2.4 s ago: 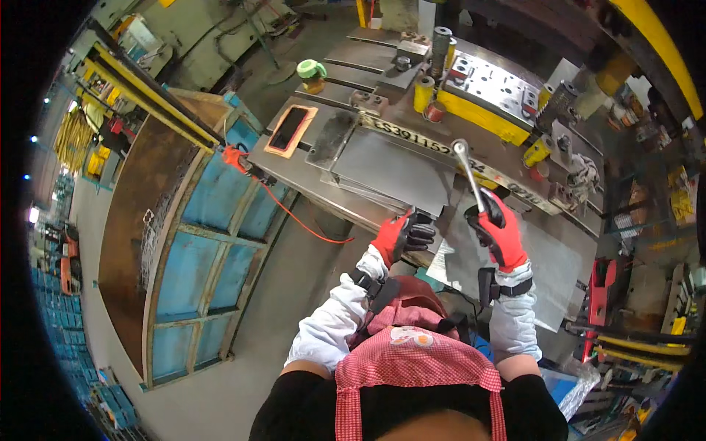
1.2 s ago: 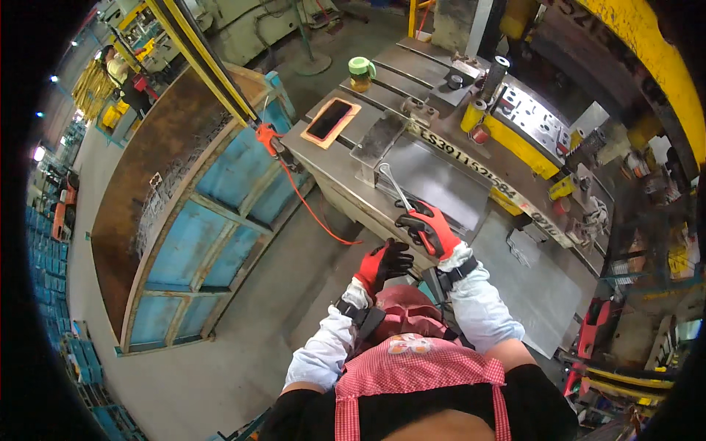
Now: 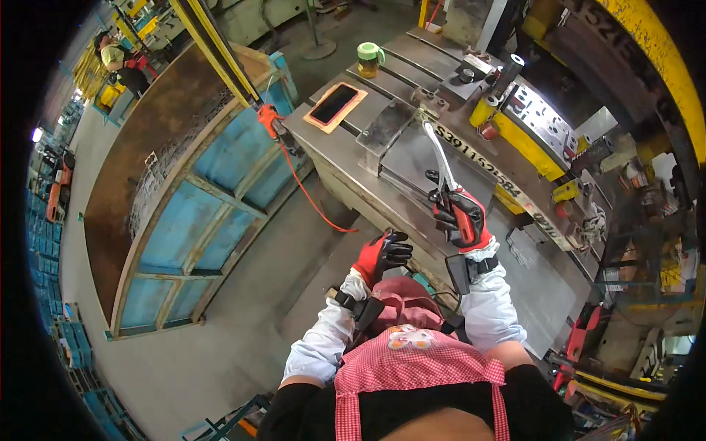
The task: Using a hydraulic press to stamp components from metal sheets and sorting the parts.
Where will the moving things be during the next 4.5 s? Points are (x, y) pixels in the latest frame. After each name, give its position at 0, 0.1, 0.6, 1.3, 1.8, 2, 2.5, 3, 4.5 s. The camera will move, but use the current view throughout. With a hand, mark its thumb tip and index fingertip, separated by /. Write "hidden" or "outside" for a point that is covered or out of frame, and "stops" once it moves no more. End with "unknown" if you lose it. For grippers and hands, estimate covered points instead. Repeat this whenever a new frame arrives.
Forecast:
metal pickup wand with round head: (441, 158) (447, 166) (471, 207) (474, 234) (425, 208) (409, 210) (455, 135) (450, 140) (448, 140)
orange air blow gun: (268, 118) (268, 118) (268, 118) (258, 119) (256, 151) (285, 191) (345, 243) (398, 246) (379, 235)
left hand: (388, 231)/(406, 238) (383, 231)/(401, 237) (344, 205)/(356, 207) (262, 125)/(259, 118) (261, 153)/(264, 149) (289, 195)/(293, 187) (347, 258)/(347, 234) (395, 261)/(391, 250) (381, 248)/(369, 239)
right hand: (454, 192)/(435, 180) (457, 203)/(440, 190) (465, 248)/(467, 227) (462, 268)/(467, 244) (424, 250)/(426, 222) (418, 256)/(420, 224) (464, 168)/(467, 162) (460, 167)/(461, 161) (461, 164)/(461, 156)

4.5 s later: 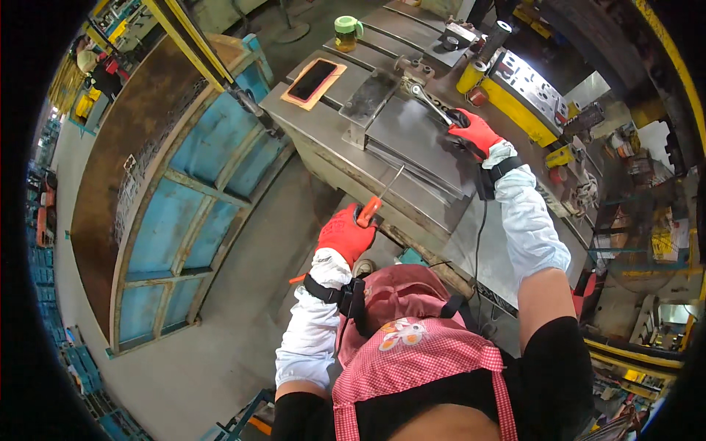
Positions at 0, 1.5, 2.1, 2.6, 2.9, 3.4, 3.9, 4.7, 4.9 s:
metal pickup wand with round head: (435, 107) (445, 109) (449, 104) stops
orange air blow gun: (371, 209) (391, 221) (379, 219) (360, 208) (347, 197) (352, 198) (378, 210) (386, 207) (388, 209)
left hand: (373, 224)/(360, 215) (398, 234)/(390, 224) (385, 231)/(377, 219) (372, 216)/(363, 209) (362, 208)/(368, 203) (364, 206)/(367, 197) (385, 221)/(388, 208) (392, 221)/(386, 211) (395, 222)/(387, 215)
right hand: (450, 131)/(449, 124) (463, 132)/(460, 125) (463, 128)/(459, 114) (465, 130)/(460, 118) (466, 124)/(462, 113) (465, 126)/(460, 115) stops

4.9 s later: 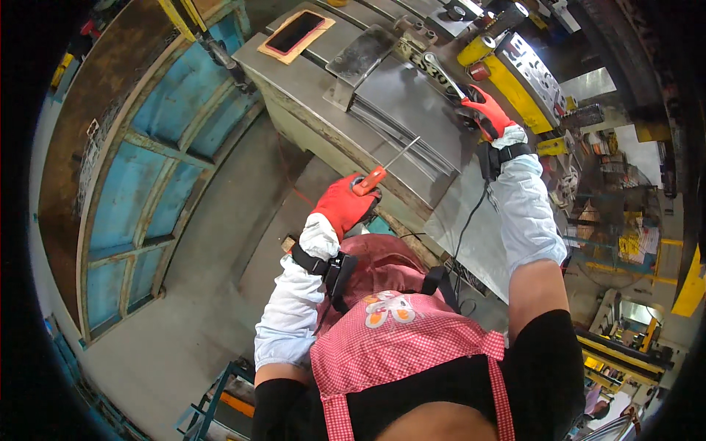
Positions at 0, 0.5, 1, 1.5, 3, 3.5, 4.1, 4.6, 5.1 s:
orange air blow gun: (371, 180) (395, 202) (410, 209) (411, 213) (413, 215) (410, 213) (406, 209) (383, 199) (365, 187)
left hand: (376, 194)/(365, 185) (395, 216)/(384, 202) (411, 220)/(397, 209) (411, 226)/(398, 211) (412, 231)/(398, 211) (409, 226)/(396, 209) (408, 222)/(393, 205) (390, 212)/(374, 197) (373, 200)/(355, 190)
right hand: (461, 100)/(456, 90) (476, 113)/(459, 97) (470, 111)/(460, 99) (470, 108)/(460, 96) (467, 100)/(457, 94) (469, 103)/(457, 93) (472, 105)/(461, 93) stops

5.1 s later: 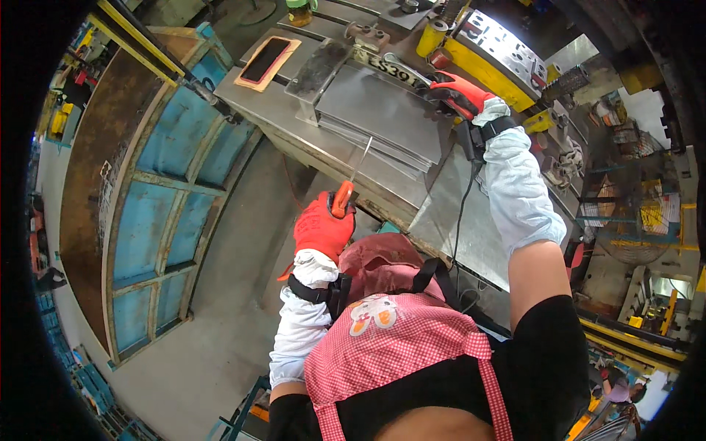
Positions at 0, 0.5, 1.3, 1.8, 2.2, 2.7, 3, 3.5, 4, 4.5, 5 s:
metal pickup wand with round head: (413, 73) (414, 72) (415, 77) (423, 62) (430, 135) (419, 204) (409, 191) (467, 148) (463, 141) (469, 133) (476, 200)
orange air blow gun: (343, 196) (336, 190) (297, 186) (227, 195) (187, 130) (201, 91) stops
rectangular metal sheet: (382, 111) (382, 111) (382, 111) (382, 111) (382, 111) (382, 111) (382, 111) (382, 111) (382, 111) (390, 102) (425, 86)
left hand: (350, 208)/(334, 200) (343, 200)/(324, 193) (310, 191)/(290, 178) (243, 193)/(227, 183) (195, 136)/(188, 125) (211, 109)/(209, 107) (258, 173)/(252, 165) (326, 210)/(316, 189) (362, 176)/(352, 154) (364, 138)/(348, 122) (414, 137)/(424, 124)
right hand: (443, 98)/(428, 91) (442, 98)/(428, 92) (439, 103)/(428, 95) (435, 92)/(434, 74) (451, 184)/(449, 150) (426, 248)/(430, 214) (421, 244)/(424, 205) (466, 188)/(468, 169) (468, 173)/(472, 173) (471, 180)/(478, 152) (476, 252)/(477, 218)

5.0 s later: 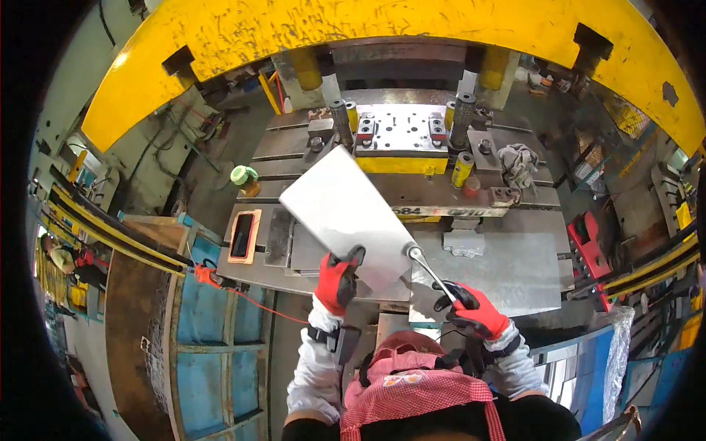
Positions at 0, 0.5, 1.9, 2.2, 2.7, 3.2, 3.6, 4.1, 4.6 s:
metal pickup wand with round head: (435, 276) (442, 237) (440, 215) (442, 227) stops
rectangular metal sheet: (349, 216) (407, 173) (403, 159) (401, 158) (404, 159) (405, 157) (406, 158) (404, 159) (399, 169)
left hand: (359, 262)/(360, 248) (385, 180)/(393, 178) (387, 187)/(399, 185) (387, 187)/(398, 185) (389, 186)/(402, 183) (391, 184)/(404, 182) (391, 185)/(403, 182) (390, 186)/(402, 183) (398, 191)/(399, 182)
right hand: (455, 314)/(445, 288) (454, 281)/(447, 250) (453, 249)/(456, 249) (452, 266)/(450, 243) (450, 260)/(450, 257) (451, 259)/(449, 258) (450, 260)/(449, 258) (449, 262)/(447, 260) (446, 263)/(442, 260)

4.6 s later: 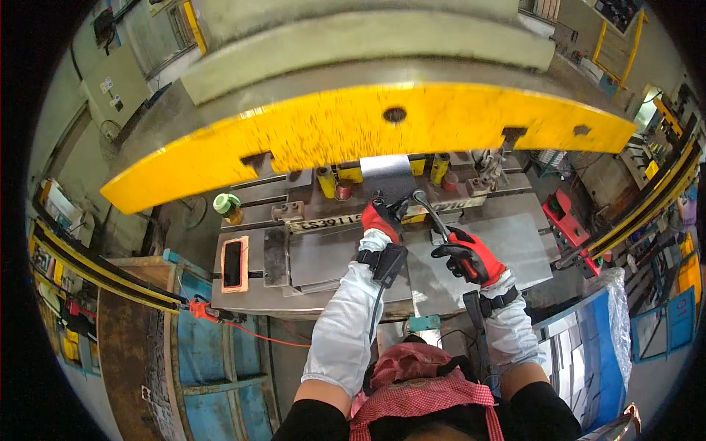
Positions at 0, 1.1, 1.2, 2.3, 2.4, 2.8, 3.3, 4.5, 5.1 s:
metal pickup wand with round head: (435, 217) (403, 143) (406, 142) (491, 259) (490, 263) (502, 263) stops
rectangular metal sheet: (387, 174) (391, 165) (393, 164) (391, 150) stops
left hand: (389, 194)/(388, 186) (377, 192)/(388, 193) (380, 191)/(390, 193) (377, 167)/(387, 166) (372, 170)/(379, 166) (361, 252)/(358, 239) (345, 316)/(333, 297) stops
right hand: (448, 248)/(443, 247) (420, 173)/(410, 170) (419, 167)/(407, 164) (493, 282)/(491, 272) (492, 286)/(489, 275) (496, 278)/(498, 281) (494, 275)/(497, 280) (494, 276)/(496, 276) (490, 283)/(492, 272)

